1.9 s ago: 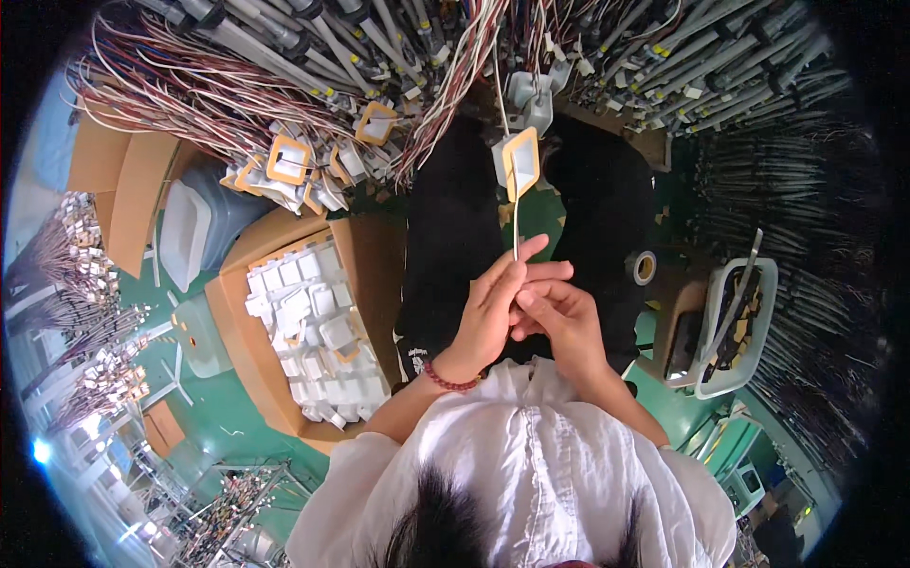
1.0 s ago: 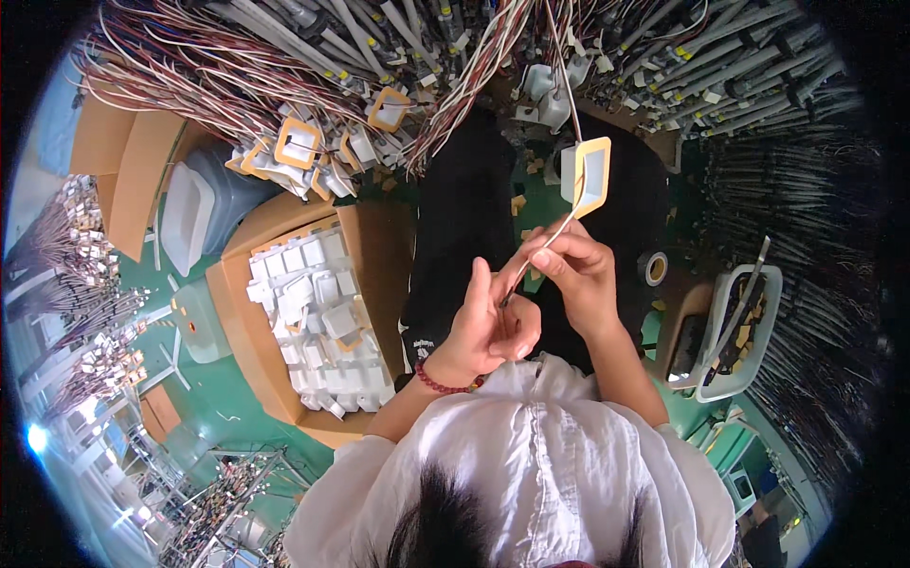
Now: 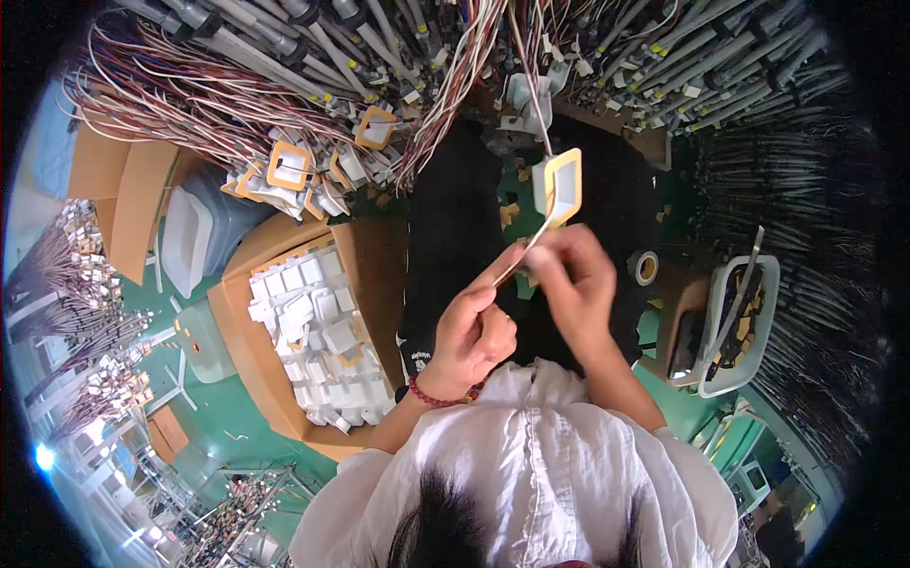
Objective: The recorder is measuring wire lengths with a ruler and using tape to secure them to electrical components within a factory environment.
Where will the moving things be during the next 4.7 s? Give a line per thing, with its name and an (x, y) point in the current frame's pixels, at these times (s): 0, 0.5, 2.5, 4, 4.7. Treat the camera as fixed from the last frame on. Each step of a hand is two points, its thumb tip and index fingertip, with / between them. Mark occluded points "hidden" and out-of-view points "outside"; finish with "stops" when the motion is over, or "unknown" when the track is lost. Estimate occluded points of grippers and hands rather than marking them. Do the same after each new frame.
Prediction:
white plastic housing with tan rim: (559, 186) (535, 190) (542, 204) (565, 191) (567, 212)
red and white wire lead: (545, 133) (530, 134) (517, 112) (545, 120) (550, 140)
left hand: (485, 290)/(515, 252) (457, 314)/(494, 271) (488, 274)/(486, 262) (542, 273)/(556, 276) (527, 298)/(534, 295)
right hand: (539, 251)/(544, 243) (522, 275)/(506, 254) (511, 292)/(521, 281) (670, 298)/(685, 281) (568, 290)/(556, 289)

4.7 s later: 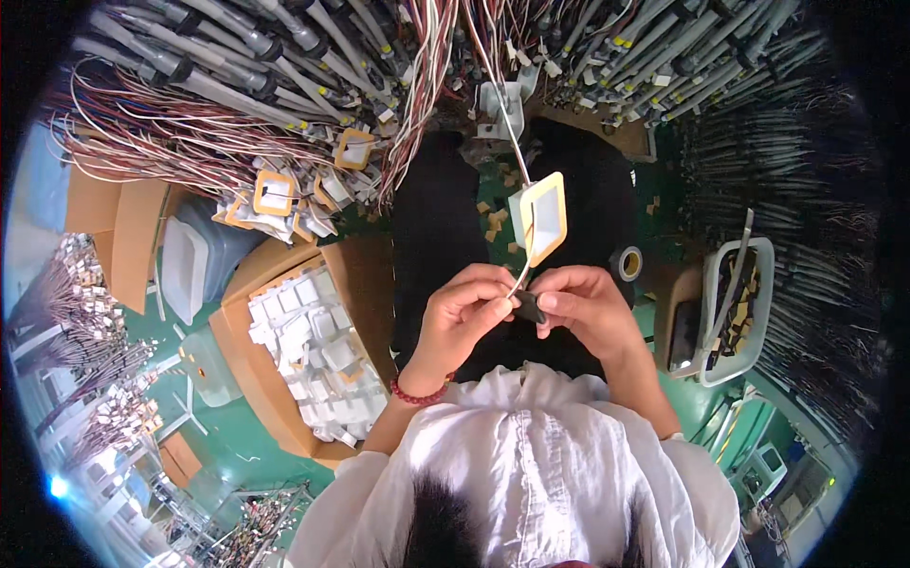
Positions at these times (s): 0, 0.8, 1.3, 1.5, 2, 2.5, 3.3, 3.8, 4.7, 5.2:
white plastic housing with tan rim: (539, 217) (523, 214) (515, 202) (488, 203) (516, 204) (504, 204) (526, 211) (502, 224) (508, 338) (513, 336)
red and white wire lead: (516, 148) (500, 144) (492, 138) (473, 139) (499, 142) (483, 143) (509, 144) (472, 145) (548, 188) (545, 189)
black foam pad: (529, 305) (560, 272) (518, 277) (514, 273) (520, 262) (509, 269) (517, 285) (536, 278) hidden hidden
tan backing paper: hidden hidden (548, 289) (539, 298) hidden hidden hidden hidden hidden (462, 307)
left hand: (506, 305)/(513, 302) (502, 304)/(515, 298) (491, 284)/(503, 275) (483, 282)/(497, 276) (506, 293)/(519, 286) (504, 290)/(517, 291) (519, 307)/(520, 301) (483, 209)/(486, 165) (520, 358)/(496, 256) (527, 351)/(498, 251)
right hand: (546, 295)/(535, 294) (566, 274)/(566, 277) (568, 287)/(562, 287) (558, 278)/(563, 265) (535, 259)/(532, 266) (525, 266)/(517, 270) (520, 295)/(516, 283) (545, 275)/(530, 256) (513, 316)/(504, 307) (523, 323)/(510, 312)

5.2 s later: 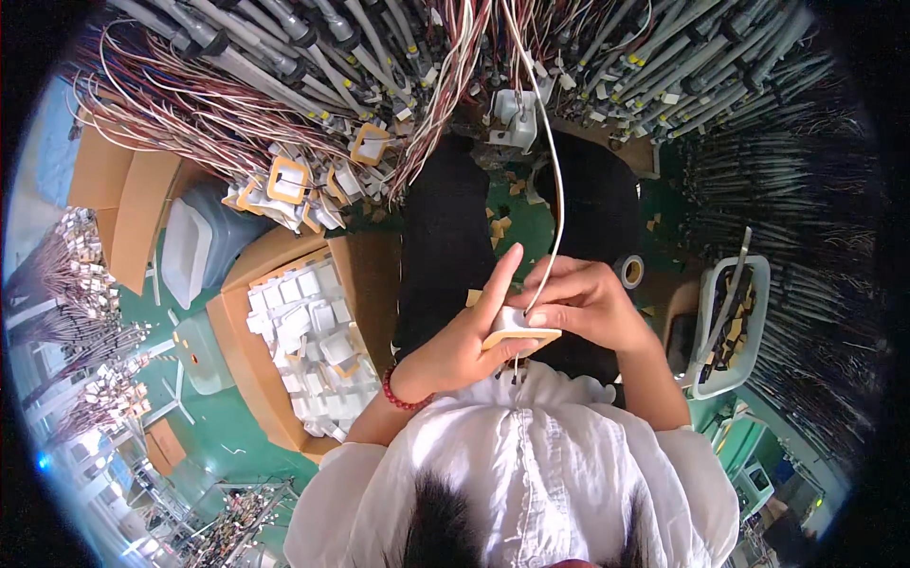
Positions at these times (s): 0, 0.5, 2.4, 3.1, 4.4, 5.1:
white plastic housing with tan rim: (520, 331) (531, 338) (511, 271) (517, 286) (511, 323) (500, 336)
red and white wire lead: (559, 192) (606, 181) (507, 158) (534, 185) (558, 187) (585, 190)
black foam pad: hidden (539, 312) (503, 248) (515, 257) (519, 297) hidden
gray tape roll: (628, 271) (628, 271) (628, 271) (628, 271) (568, 286) (554, 321)
left hand: (533, 347)/(511, 248) (545, 349)/(528, 259) (487, 253)/(502, 223) (523, 291)/(507, 223) (522, 342)/(502, 265) (505, 333)/(501, 274)
right hand: (531, 318)/(520, 307) (547, 312)/(545, 300) (547, 304)/(518, 320) (620, 297)/(638, 252) (575, 310)/(553, 265) (564, 353)/(522, 306)

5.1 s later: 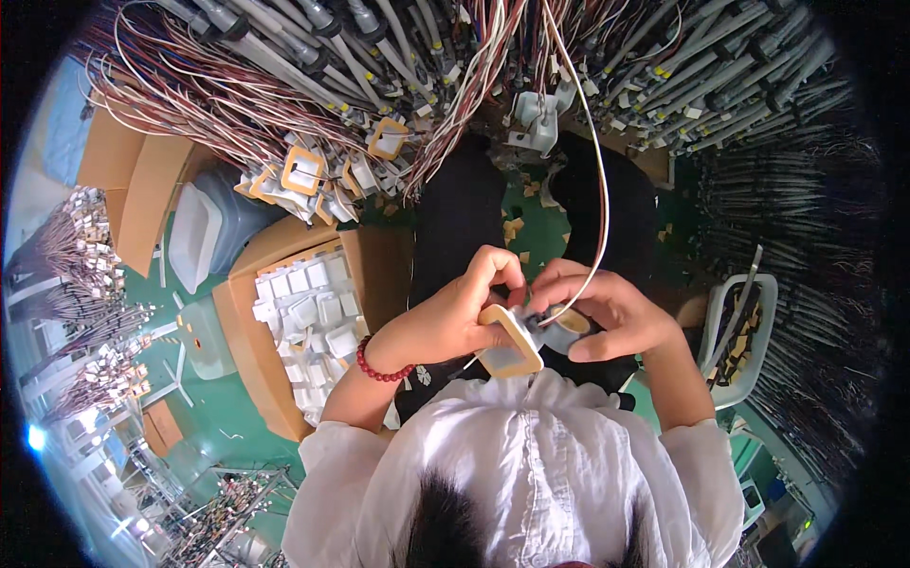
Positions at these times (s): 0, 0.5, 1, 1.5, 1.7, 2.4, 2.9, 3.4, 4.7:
white plastic housing with tan rim: (510, 341) (508, 343) (512, 342) (522, 298) (519, 297) (527, 324) (517, 345) (519, 319) (516, 361)
red and white wire lead: (604, 199) (599, 195) (613, 201) (605, 197) (611, 196) (604, 205) (617, 210) (597, 211) (612, 222)
gray tape roll: (566, 329) (559, 316) (578, 356) (581, 308) (575, 312) (558, 281) (579, 332) (565, 347) (546, 313)
left hand: (515, 338)/(516, 279) (507, 333)/(515, 311) (518, 328)/(512, 299) (514, 289)/(506, 294) (511, 288)/(493, 299) (517, 309)/(495, 311) (519, 330)/(494, 324) (503, 311)/(499, 318) (523, 349)/(508, 334)
right hand: (575, 362)/(536, 313) (568, 349)/(538, 267) (604, 384)/(554, 337) (606, 313)/(557, 316) (600, 313)/(550, 306) (597, 332)/(565, 322) (578, 377)/(560, 314) (597, 326)/(554, 327) (563, 342)/(531, 286)

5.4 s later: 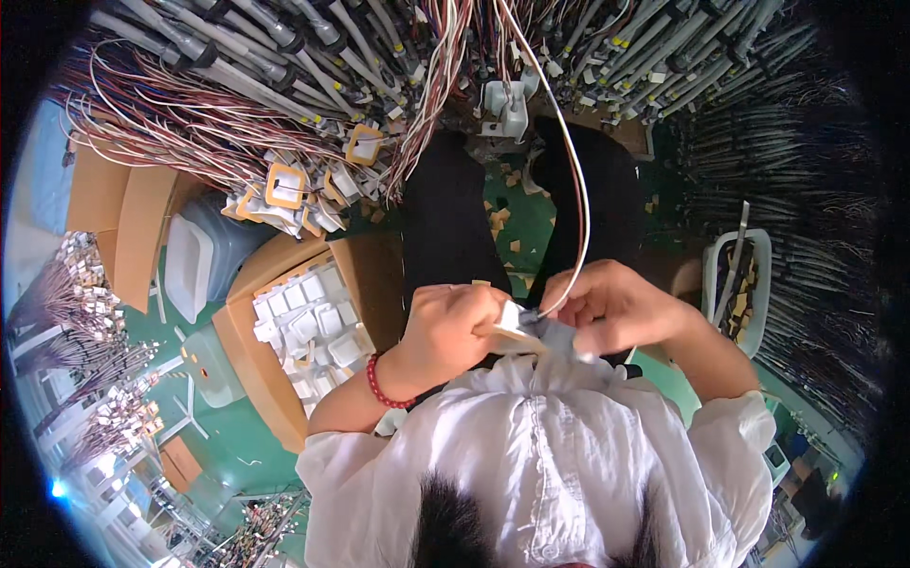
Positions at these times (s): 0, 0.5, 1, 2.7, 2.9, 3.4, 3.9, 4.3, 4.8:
white plastic housing with tan rim: (512, 329) (509, 355) (515, 341) hidden hidden hidden hidden hidden hidden
red and white wire lead: (583, 196) (582, 195) (567, 179) hidden hidden hidden hidden hidden hidden
gray tape roll: (564, 341) (527, 302) (516, 286) hidden (622, 259) (625, 257) stops
bundle of red and white wires: (427, 114) (427, 114) (427, 114) (439, 75) (455, 111) (453, 112) (444, 97) stops
red and white wire lead: hidden hidden hidden hidden hidden hidden hidden (522, 93) (478, 193)
left hand: (501, 313)/(478, 319) (513, 339)/(489, 329) (517, 325)/(515, 298) (430, 152)/(417, 139) (447, 216)/(450, 205) (440, 196)/(430, 152) (438, 192)/(444, 178) (434, 175)/(438, 172) (444, 177)/(422, 164)
right hand: (573, 336)/(548, 324) (550, 336)/(519, 274) (580, 290)/(548, 263) (611, 248)/(618, 227) (615, 255)/(622, 233) (607, 262)/(620, 233) (475, 95)/(469, 85) (538, 138)/(523, 137) (457, 311)/(443, 329)

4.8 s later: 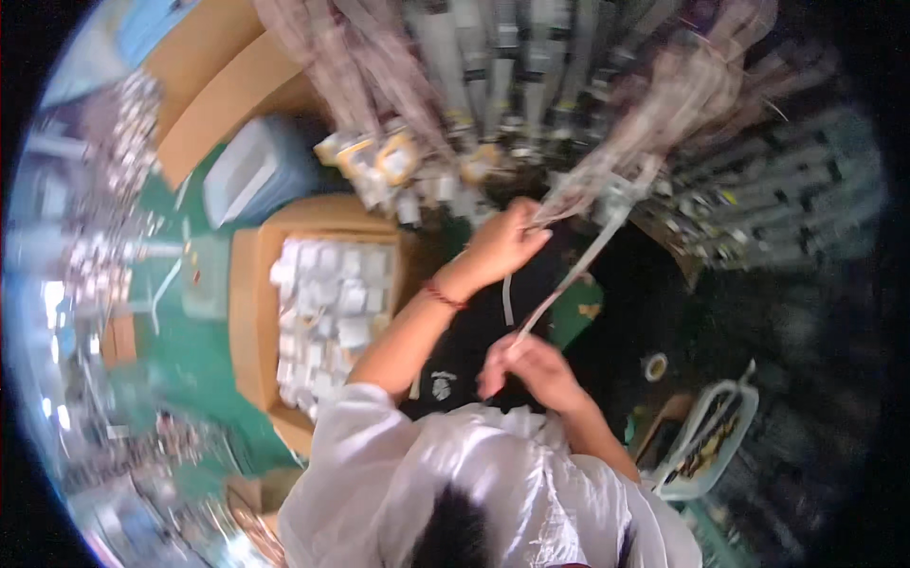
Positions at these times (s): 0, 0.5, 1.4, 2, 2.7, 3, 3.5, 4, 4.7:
bundle of red and white wires: (597, 173) (588, 174) (572, 178) stops
red and white wire lead: (580, 267) (640, 244) (648, 254) (674, 272) (727, 316) (735, 320) (729, 325) (660, 279) (618, 256)
white plastic housing with tan rim: hidden hidden hidden (497, 337) (531, 357) (529, 361) (535, 363) (556, 381) (604, 326)
left hand: (547, 235)/(533, 213) (543, 240)/(518, 202) (366, 301)/(350, 288) (510, 370)/(511, 338) (548, 394)/(528, 349) (548, 392)/(541, 336) (543, 408)/(564, 331) (558, 356)/(580, 344) (603, 318)/(610, 304)
right hand: (514, 353)/(490, 362) (558, 316)/(549, 316) (541, 334)/(543, 324) (571, 326)/(584, 309) (573, 357)/(587, 354) (568, 363)/(583, 355) (564, 392)/(565, 375) (594, 324)/(579, 293) (593, 347)/(609, 334)

